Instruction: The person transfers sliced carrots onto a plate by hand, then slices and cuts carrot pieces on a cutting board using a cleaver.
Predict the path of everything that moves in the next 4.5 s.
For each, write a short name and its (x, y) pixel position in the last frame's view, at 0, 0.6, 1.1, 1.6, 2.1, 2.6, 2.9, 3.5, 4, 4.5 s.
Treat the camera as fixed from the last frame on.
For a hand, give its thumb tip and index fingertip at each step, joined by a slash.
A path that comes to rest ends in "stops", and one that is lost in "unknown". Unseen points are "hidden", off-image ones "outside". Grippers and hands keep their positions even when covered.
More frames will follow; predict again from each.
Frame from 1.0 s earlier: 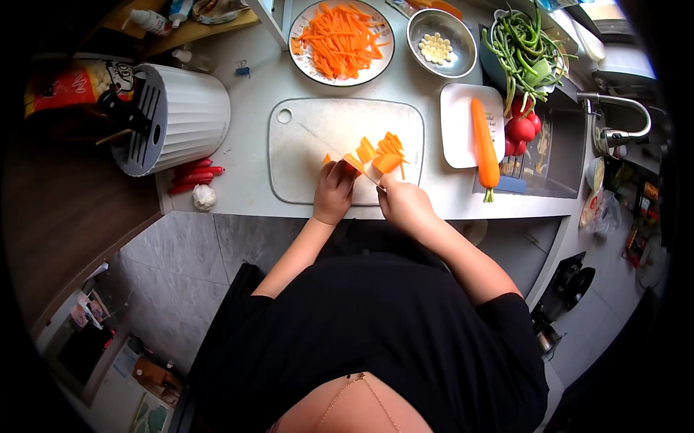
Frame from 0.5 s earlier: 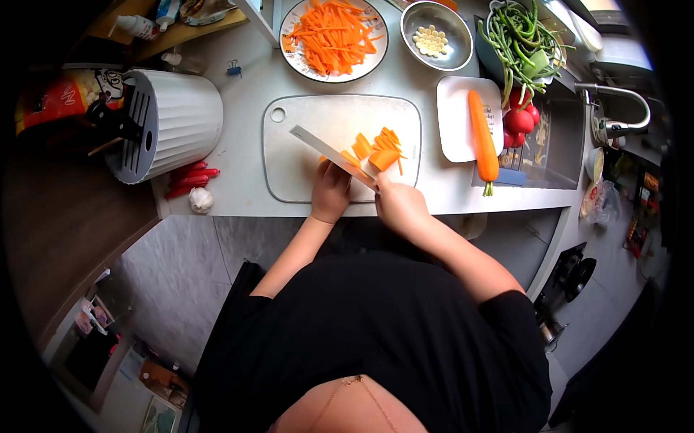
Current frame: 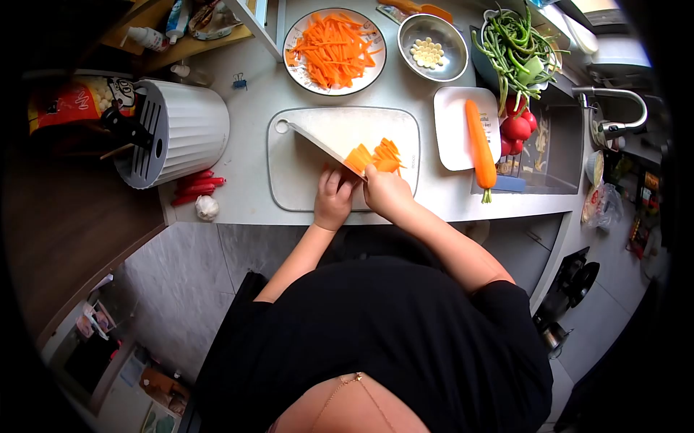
steel cleaver: (329, 150) (376, 137) (365, 161) (362, 156) (341, 144) (337, 147) (346, 149) (341, 140) (333, 141) (343, 155)
right hand: (371, 184)/(373, 179) (393, 184)/(397, 183) (388, 202)/(395, 204) (386, 197)/(392, 198) (369, 179)/(375, 178) (365, 183)/(373, 183) (376, 188)/(382, 190) (365, 177)/(369, 174) (359, 180)/(367, 179) (369, 193)/(374, 190)

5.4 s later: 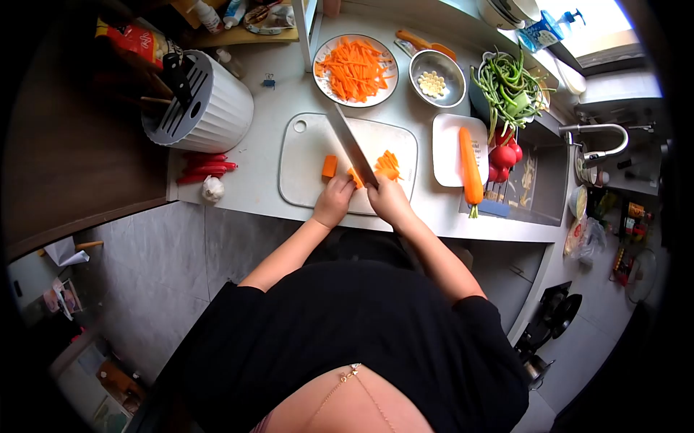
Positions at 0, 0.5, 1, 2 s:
steel cleaver: (354, 148) (380, 159) (372, 143) (445, 144)
carrot piece cut into slabs: (355, 178) (359, 173) (362, 156) (370, 156)
left hand: (352, 189)/(354, 181) (358, 182)/(353, 165) (368, 166)/(363, 152) (371, 171)/(379, 155)
right hand: (369, 184)/(374, 187) (384, 196)/(386, 201) (374, 182)/(373, 188) (444, 184)/(441, 185)

